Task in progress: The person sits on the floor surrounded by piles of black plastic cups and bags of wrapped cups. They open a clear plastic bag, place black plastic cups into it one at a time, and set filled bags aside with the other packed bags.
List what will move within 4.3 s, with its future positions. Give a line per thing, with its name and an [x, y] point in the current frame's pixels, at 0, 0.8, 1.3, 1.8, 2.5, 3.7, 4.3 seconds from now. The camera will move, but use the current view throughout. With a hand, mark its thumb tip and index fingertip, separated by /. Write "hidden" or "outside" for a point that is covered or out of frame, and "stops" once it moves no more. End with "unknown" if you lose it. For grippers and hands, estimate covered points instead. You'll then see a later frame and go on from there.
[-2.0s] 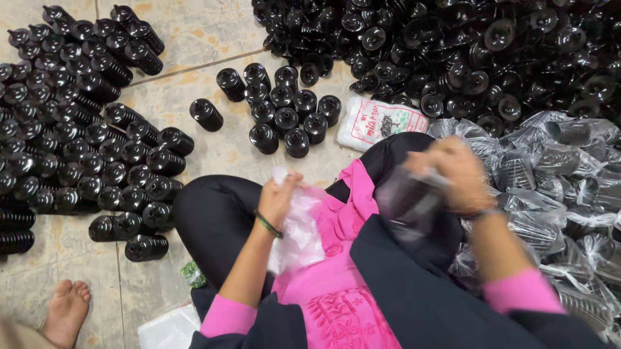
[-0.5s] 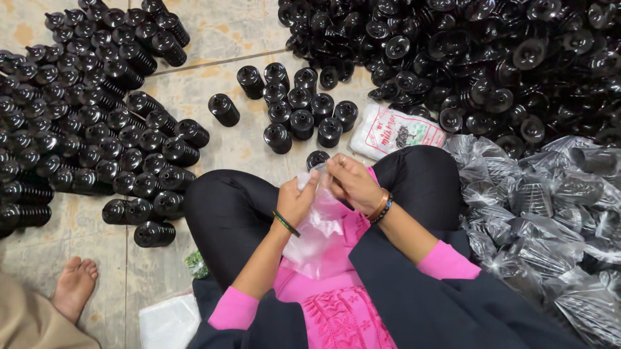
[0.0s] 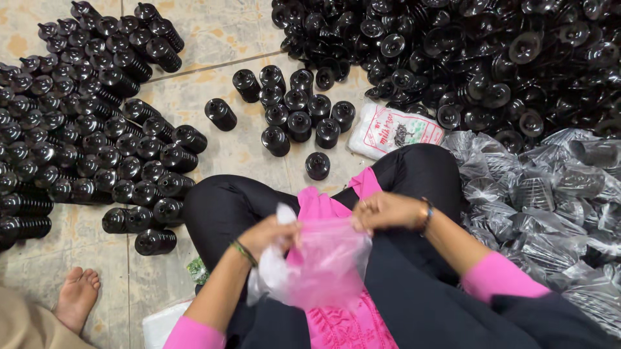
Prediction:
bunch of clear plastic bags: [276, 267] [316, 189] [306, 206] [319, 224] [314, 239] [295, 226] [317, 223]
black plastic cup: [317, 166] [320, 160] [329, 194] [332, 205] [337, 224] [352, 243] [332, 207]
clear plastic bag: [328, 260] [321, 169] [323, 191] [329, 192] [330, 199] [340, 214] [323, 185]
left hand: [301, 225]/[298, 238] [306, 156]/[303, 154] [307, 164]/[310, 166] [323, 166]/[329, 169] [325, 191]/[318, 194] [327, 205]/[329, 199] [323, 186]/[322, 184]
right hand: [356, 224]/[354, 227] [320, 157]/[323, 155] [352, 158]/[348, 158] [339, 186]/[340, 182] [331, 192]/[335, 190] [340, 196]/[340, 197] [339, 190]/[340, 186]

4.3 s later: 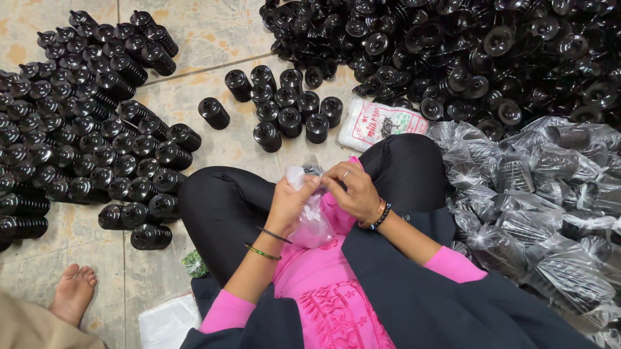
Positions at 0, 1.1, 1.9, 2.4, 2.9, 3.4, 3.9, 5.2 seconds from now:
bunch of clear plastic bags: [309, 215] [305, 223] [300, 218] [302, 219] [290, 220] [298, 215] [315, 187] [291, 237]
black plastic cup: [313, 179] [325, 195] [323, 192] [331, 173] hidden hidden hidden hidden
black plastic cup: [316, 128] [316, 128] [316, 128] [316, 128] [316, 128] [317, 145] [318, 153] [318, 153]
clear plastic bag: [313, 177] [324, 194] [323, 191] [331, 173] hidden hidden hidden hidden
clear plastic bag: hidden hidden hidden hidden hidden hidden [320, 180] [326, 212]
left hand: [314, 179]/[313, 177] [316, 188]/[313, 185] [314, 182]/[314, 182] [311, 170]/[305, 173] [289, 171]/[296, 173] [280, 164]/[290, 166] [307, 150]/[306, 151] [299, 197]/[302, 203]
right hand: [329, 180]/[329, 177] [325, 189]/[326, 185] [327, 186]/[326, 181] [352, 170]/[353, 170] [473, 201]/[483, 188] [309, 148]/[309, 137] [319, 157]/[319, 154] [349, 188]/[351, 192]

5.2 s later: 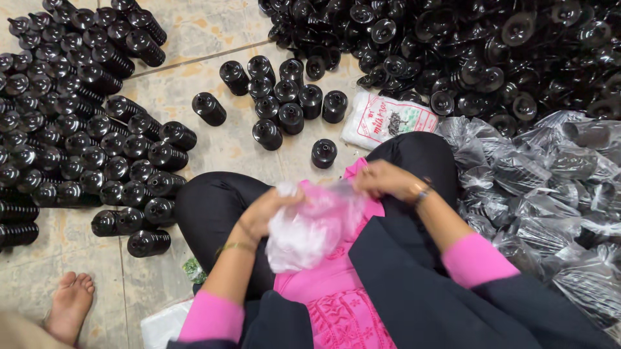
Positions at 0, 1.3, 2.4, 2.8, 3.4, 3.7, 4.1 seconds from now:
bunch of clear plastic bags: [295, 238] [307, 190] [304, 232] [313, 229] [309, 226] [314, 224] [319, 223]
black plastic cup: [323, 153] [327, 140] [345, 183] [337, 192] [332, 186] [333, 188] [329, 174]
clear plastic bag: [330, 211] [329, 147] [341, 180] [335, 187] [329, 183] [330, 184] [328, 172]
left hand: [302, 196]/[305, 202] [296, 129]/[302, 129] [334, 180]/[334, 181] [325, 174]/[313, 179] [322, 174]/[319, 174] [317, 177]/[313, 174] [316, 169]/[317, 166]
right hand: [354, 186]/[356, 190] [331, 140]/[328, 132] [336, 171]/[339, 166] [330, 183]/[325, 173] [328, 179]/[327, 179] [329, 174]/[331, 174] [324, 186]/[325, 168]

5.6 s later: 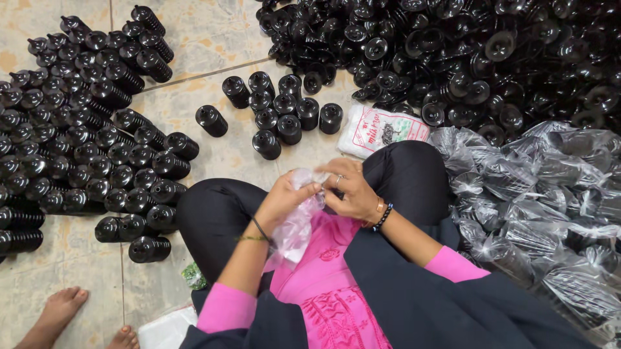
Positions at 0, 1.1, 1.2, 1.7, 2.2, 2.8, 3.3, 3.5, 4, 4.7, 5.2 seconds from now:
bunch of clear plastic bags: [294, 228] [314, 220] [311, 217] [304, 210] [306, 195] [313, 193] [313, 203] [316, 199] [290, 239] [318, 197] [312, 195]
black plastic cup: [328, 197] [360, 172] [373, 173] hidden hidden hidden hidden hidden hidden hidden hidden
black plastic cup: [330, 118] [330, 118] [330, 118] [330, 118] [326, 152] [326, 148] [326, 148] [326, 148] [326, 148] [326, 148] [320, 152]
clear plastic bag: [326, 194] [360, 172] [373, 173] hidden hidden hidden hidden hidden hidden hidden hidden
clear plastic bag: hidden hidden hidden hidden hidden [317, 180] [317, 188] [319, 185] [323, 206] [325, 166] [320, 166]
left hand: [319, 184]/[315, 180] [318, 172]/[317, 173] [315, 169]/[315, 171] [303, 160]/[306, 158] [298, 156]/[302, 151] [308, 156]/[307, 165] [310, 159]/[305, 154] [308, 158]/[306, 157] [302, 182]/[303, 196] [314, 149]/[317, 150] [308, 153]/[305, 156]
right hand: [329, 193]/[330, 190] [391, 162]/[387, 164] [409, 161]/[406, 163] [418, 171]/[426, 167] [319, 157]/[320, 133] [322, 157]/[318, 159] [325, 155]/[325, 160] [327, 153]/[327, 156] [340, 164]/[338, 174] [333, 143]/[337, 145] [325, 173]/[328, 157]

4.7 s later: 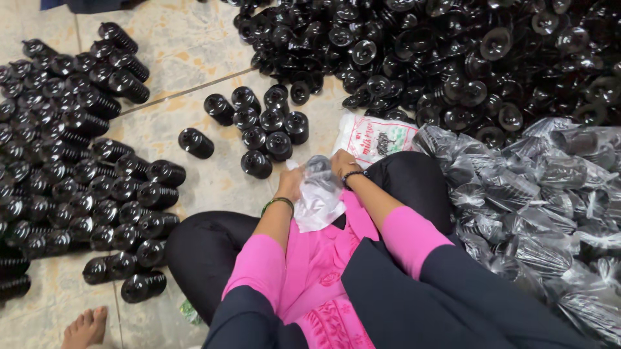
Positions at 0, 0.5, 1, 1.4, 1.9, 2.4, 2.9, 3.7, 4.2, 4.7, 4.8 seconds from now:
bunch of clear plastic bags: [314, 207] [309, 205] [292, 210] [292, 224] [301, 257] [312, 243] [296, 233] [301, 234] [315, 242] [302, 242] [298, 241]
black plastic cup: [319, 170] [313, 170] [322, 194] [318, 214] [343, 242] [333, 229] [335, 250] [323, 224] [332, 245] [324, 243] [327, 239]
clear plastic bag: [319, 174] [314, 174] [318, 189] [317, 198] [337, 210] [327, 200] [329, 216] [320, 194] [329, 215] [322, 210] [323, 206]
left hand: [307, 157]/[310, 158] [300, 162]/[298, 164] [293, 176]/[299, 170] [295, 190]/[291, 198] [326, 204]/[324, 202] [314, 199]/[306, 204] [315, 211]/[317, 202] [297, 190]/[290, 191] [324, 201]/[316, 202] [314, 198]/[308, 199] [316, 201]/[310, 202]
right hand: [326, 150]/[331, 151] [320, 181]/[322, 164] [334, 171]/[329, 169] [345, 176]/[348, 177] [329, 184]/[328, 181] [322, 200]/[327, 196] [325, 200]/[328, 201] [334, 181]/[339, 181] [327, 192]/[327, 190] [324, 204]/[326, 200] [324, 212]/[325, 207]

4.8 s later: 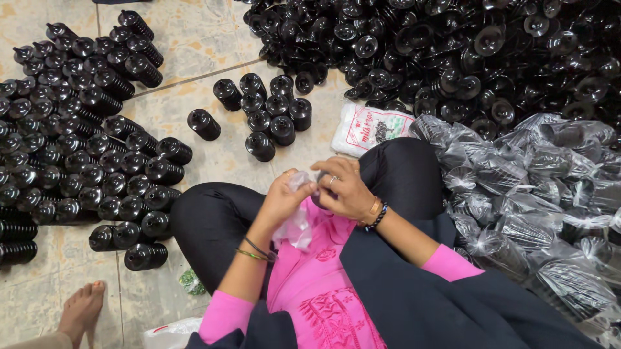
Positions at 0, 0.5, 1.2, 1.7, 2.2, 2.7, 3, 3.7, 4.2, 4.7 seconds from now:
bunch of clear plastic bags: [296, 223] [299, 228] [300, 229] [325, 273] [294, 240] [309, 260] [307, 196] [306, 205] [306, 213] [310, 225]
black plastic cup: [323, 192] [323, 190] [339, 170] hidden hidden hidden hidden hidden hidden hidden
black plastic cup: [300, 113] [300, 113] [300, 113] [300, 113] [299, 116] [312, 156] stops
clear plastic bag: [321, 189] [323, 189] [339, 170] hidden hidden hidden hidden hidden hidden hidden
clear plastic bag: hidden hidden hidden hidden hidden hidden hidden [311, 190] [309, 197] [315, 206]
left hand: [315, 185]/[309, 187] [317, 183]/[314, 181] [307, 171]/[307, 174] [277, 285]/[303, 286] [264, 258]/[307, 259] [281, 195]/[319, 190] [272, 140]/[285, 132] [301, 166]/[295, 161] [302, 170]/[302, 168] [305, 184]/[308, 198]
right hand: [322, 193]/[324, 188] [325, 185]/[325, 181] [361, 160]/[356, 160] [498, 202]/[510, 198] [297, 131]/[299, 101] [305, 160]/[312, 131] [318, 156]/[313, 145] [313, 161]/[310, 161] [314, 163]/[314, 169] [322, 170]/[320, 182]

